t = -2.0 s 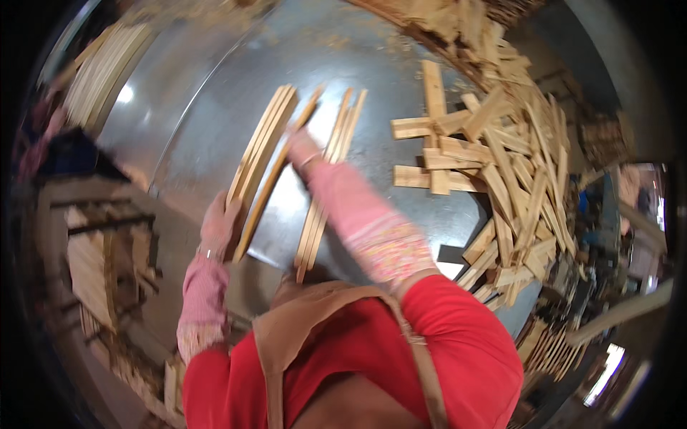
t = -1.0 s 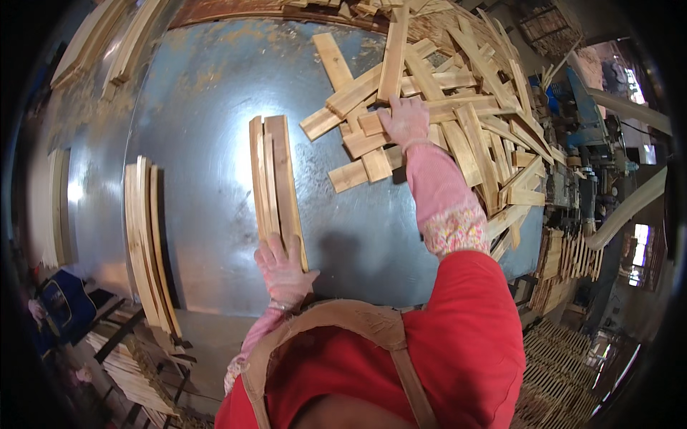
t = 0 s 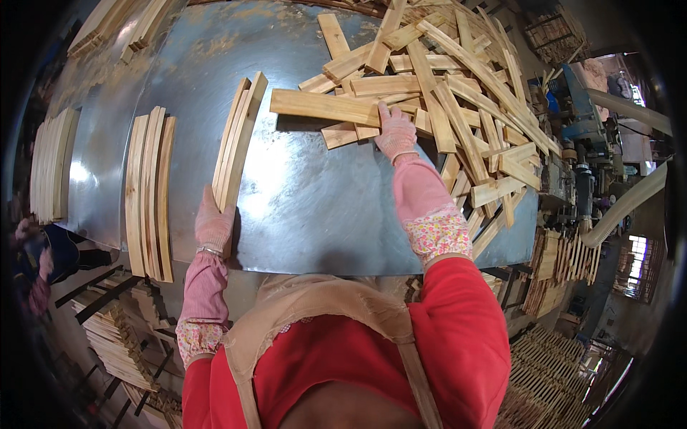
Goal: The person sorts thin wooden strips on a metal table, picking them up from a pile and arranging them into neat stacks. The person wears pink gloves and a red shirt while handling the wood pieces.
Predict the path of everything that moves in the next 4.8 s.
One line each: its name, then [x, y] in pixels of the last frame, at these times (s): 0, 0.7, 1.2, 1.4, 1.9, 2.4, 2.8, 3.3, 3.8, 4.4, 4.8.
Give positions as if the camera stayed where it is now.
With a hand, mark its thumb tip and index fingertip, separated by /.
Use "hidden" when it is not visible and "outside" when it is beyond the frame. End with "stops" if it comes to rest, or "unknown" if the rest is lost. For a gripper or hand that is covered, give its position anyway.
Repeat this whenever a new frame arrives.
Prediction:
large bundle of pale wooden strips: [236, 150] [231, 147] [220, 157] [223, 160] [234, 162] [240, 161] [247, 152] [254, 163] [251, 159] [261, 158] [250, 162]
flat wooden strip: [333, 107] [258, 152] [248, 157] hidden hidden hidden hidden hidden hidden hidden hidden
pale wooden strip: hidden [461, 133] [443, 105] [379, 122] [255, 147] hidden hidden hidden hidden hidden hidden
pinkish wooden strip: [388, 34] [388, 34] [388, 34] [388, 34] [391, 19] [382, 52] [336, 123] [264, 143] [261, 149] hidden hidden
flat wooden strip: [341, 59] [341, 59] [341, 59] [341, 59] [341, 59] [341, 59] [341, 59] [350, 66] [350, 126] [322, 164] [262, 162]
yellowish wooden strip: hidden hidden hidden hidden hidden hidden hidden hidden [327, 178] [313, 175] [255, 162]
left hand: [227, 205]/[206, 185] [245, 205]/[216, 185] [239, 207]/[209, 187] [237, 208]/[208, 191] [253, 217]/[217, 193] [256, 217]/[220, 190] [255, 208]/[221, 186] [264, 213]/[229, 188] [262, 209]/[227, 185] [264, 207]/[228, 177] [253, 204]/[217, 179]
right hand: [379, 137]/[383, 106] [261, 202]/[261, 190] [453, 138]/[460, 132] [374, 122]/[370, 120] [341, 60]/[364, 50] [378, 111]/[398, 91] [340, 197]/[339, 180] [350, 71]/[390, 75] [339, 188]/[356, 165] [344, 234]/[357, 220] [256, 259]/[261, 219]

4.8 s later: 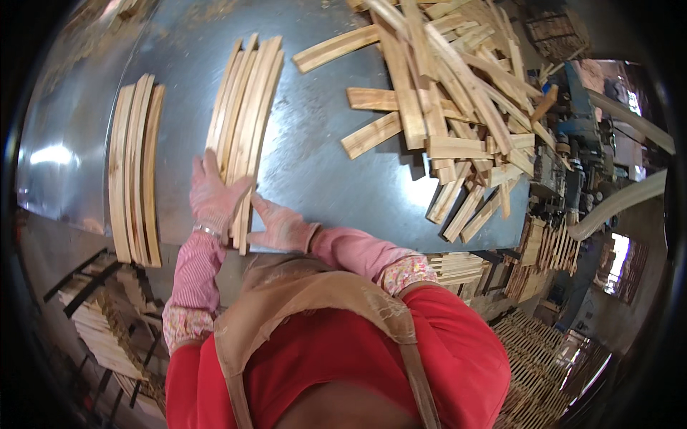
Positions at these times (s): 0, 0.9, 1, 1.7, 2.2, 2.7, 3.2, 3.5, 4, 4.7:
small bundle of darker wooden strips: [135, 172] [135, 172] [135, 172] [135, 172] [135, 172] [135, 172] [135, 172] [124, 166] [114, 151] [114, 169]
large bundle of pale wooden strips: [240, 134] [223, 137] [223, 137] [223, 137] [236, 143] [227, 142] [223, 155] [217, 152] [156, 164] [159, 154]
wide wooden strip: hidden [358, 75] [341, 67] [257, 104] [285, 121] [263, 148] hidden hidden hidden hidden
pale wooden strip: hidden [411, 46] [396, 36] [273, 116] [268, 128] hidden hidden hidden hidden hidden
long wooden strip: hidden hidden hidden hidden [330, 64] [273, 98] [251, 103] [246, 100] [184, 109] [186, 84]
left hand: [247, 179]/[207, 153] [339, 116]/[334, 108] [315, 127]/[308, 112] [242, 202]/[228, 187] [267, 214]/[255, 196] [245, 189]/[215, 172] [172, 188]/[173, 182] [163, 194]/[155, 174] [127, 207]/[113, 184] [247, 95]/[229, 74]
right hand: [249, 239]/[253, 195] [420, 67]/[431, 49] [416, 67]/[422, 51] [265, 160]/[280, 136] [360, 105]/[372, 82] [277, 182]/[288, 153] [243, 178]/[260, 151] [237, 180]/[256, 149] [187, 186]/[200, 160] [228, 120]/[229, 123]

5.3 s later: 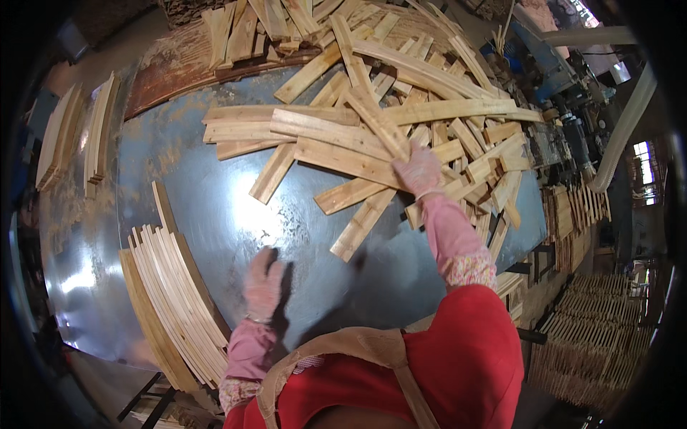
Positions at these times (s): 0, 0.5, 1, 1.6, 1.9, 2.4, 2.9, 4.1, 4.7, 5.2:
small bundle of darker wooden strips: [150, 322] [150, 322] [150, 322] [150, 322] [150, 322] [150, 322] [150, 322] [115, 294] [122, 302] [120, 323]
curved tan wooden strip: [381, 127] [252, 211] [261, 236] [256, 306] [251, 295] [261, 287] [229, 294] [122, 288] [132, 298] hidden
yellowish wooden strip: [317, 68] [312, 73] [333, 84] [317, 274] [297, 254] [295, 256] [288, 249] [263, 236] hidden hidden
tan wooden strip: hidden hidden hidden hidden hidden hidden hidden hidden [338, 252] [228, 294]
left hand: [281, 266]/[266, 250] [286, 253]/[289, 245] [290, 267]/[289, 261] [274, 320]/[279, 315] [275, 312]/[274, 302] [286, 313]/[280, 302] [250, 325]/[249, 317] [140, 332]/[122, 322] [129, 335]/[117, 330] [208, 334]/[193, 323]
right hand: [395, 163]/[410, 147] [301, 84]/[290, 72] [320, 83]/[324, 61] [321, 213]/[295, 232] [290, 238]/[291, 235] [291, 263]/[288, 232] [297, 264]/[295, 236] [273, 258]/[278, 222] [321, 237]/[314, 207] [235, 317]/[243, 299]

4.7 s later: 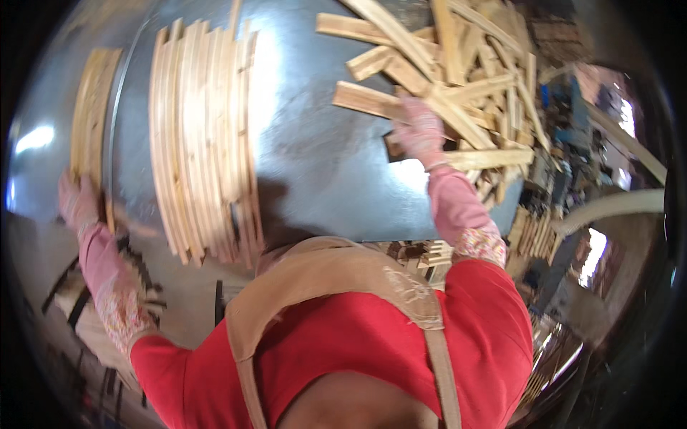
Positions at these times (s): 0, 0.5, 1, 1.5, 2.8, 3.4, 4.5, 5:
small bundle of darker wooden strips: [92, 123] [85, 145] [85, 145] [88, 119] [89, 148] stops
large bundle of pale wooden strips: [204, 145] [199, 142] [192, 130] [192, 130] [197, 137] [217, 148] [217, 148] [214, 142]
tan wooden strip: [399, 143] [246, 140] [190, 138] [86, 125] hidden hidden hidden hidden
pale wooden strip: hidden [384, 27] [384, 27] [380, 25] [247, 131] hidden hidden hidden
long wide wooden strip: hidden hidden hidden hidden [476, 169] [476, 169] [305, 106] [276, 94]
thin wooden strip: hidden hidden hidden hidden hidden hidden [416, 87] [408, 73]
left hand: [81, 175]/[67, 169] [210, 180]/[196, 161] [196, 143]/[188, 112] [102, 145]/[82, 136] [248, 208]/[228, 187] [348, 166]/[336, 147] [337, 158]/[318, 150] [262, 172]/[248, 144]
right hand: [391, 122]/[401, 94] [248, 169]/[257, 153] [253, 133]/[245, 118] [392, 50]/[402, 31] [260, 213]/[254, 189] [459, 151]/[480, 146] [390, 92]/[400, 78] [398, 59]/[426, 59]

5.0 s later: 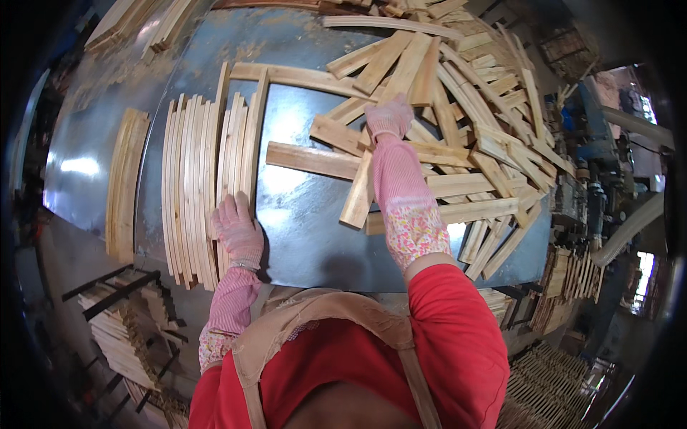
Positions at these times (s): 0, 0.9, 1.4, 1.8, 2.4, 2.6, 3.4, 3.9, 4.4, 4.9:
large bundle of pale wooden strips: [206, 188] [211, 182] [212, 179] [216, 173] [215, 172] [216, 172] [220, 182] [227, 181] [222, 190] [222, 190]
thin wooden strip: [386, 118] [326, 154] [265, 152] hidden hidden hidden hidden hidden hidden hidden
pinkish wooden strip: [322, 163] [322, 163] [342, 113] [261, 125] [260, 131] hidden hidden hidden hidden hidden
flat wooden strip: [301, 78] [301, 78] [301, 78] [301, 78] [309, 26] [356, 31] hidden hidden hidden hidden
knotty wooden strip: hidden hidden hidden [392, 121] [392, 121] [392, 121] [333, 151] [278, 176] [276, 169] hidden
bark-edged wooden strip: hidden hidden hidden hidden hidden hidden [411, 129] [401, 123] [343, 160] [315, 141]
long pale wooden strip: [451, 212] [451, 212] [451, 212] [451, 212] [451, 212] [451, 212] [451, 212] [451, 212] [426, 235] [340, 224]
left hand: [253, 218]/[237, 193] [268, 205]/[246, 186] [269, 218]/[251, 190] [278, 215]/[252, 188] [279, 226]/[255, 194] [278, 217]/[254, 191] [273, 210]/[247, 183] [275, 209]/[255, 183] [335, 202]/[346, 206] [292, 186]/[285, 174]
right hand: [372, 106]/[402, 100] [315, 161]/[322, 143] [332, 132]/[334, 107] [275, 118]/[284, 119] [301, 25]/[311, 15] outside [323, 161]/[334, 157] [425, 146]/[435, 121] [398, 248]/[398, 214] [313, 147]/[321, 153]

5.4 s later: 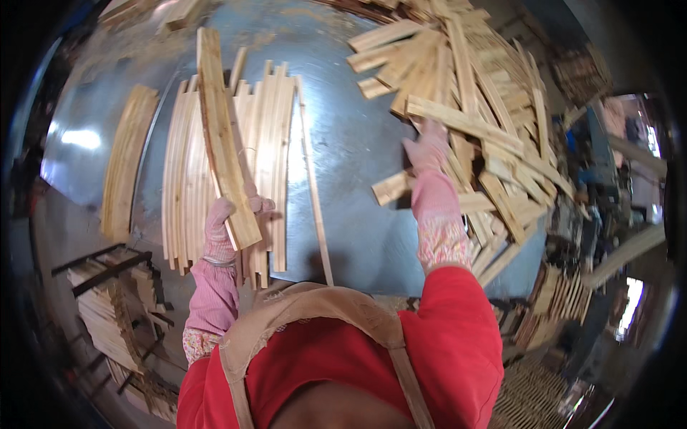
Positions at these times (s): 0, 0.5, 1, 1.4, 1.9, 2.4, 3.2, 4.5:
large bundle of pale wooden strips: [228, 172] [228, 172] [228, 172] [228, 172] [228, 172] [228, 172] [237, 188] [243, 185]
bark-edged wooden strip: [222, 139] [143, 153] [145, 164] [145, 164] [145, 164] hidden hidden hidden
wide wooden strip: [432, 102] [427, 131] [327, 178] [310, 175] [196, 157] [138, 180] [135, 187] [135, 187]
curved wooden strip: [467, 123] [467, 123] [467, 123] [467, 123] [369, 138] [339, 167] hidden hidden
left hand: [236, 201]/[254, 188] [126, 220]/[120, 213] [166, 193]/[157, 184] [315, 223]/[309, 206] [192, 233]/[186, 218] [161, 195]/[154, 184] [172, 186]/[176, 160] [175, 221]/[175, 210]
right hand: [411, 140]/[432, 117] [422, 163]/[423, 160] [337, 223]/[339, 207] [328, 217]/[332, 207] [349, 167]/[370, 153] [314, 192]/[336, 164] [312, 181]/[327, 159] [319, 222]/[327, 204]

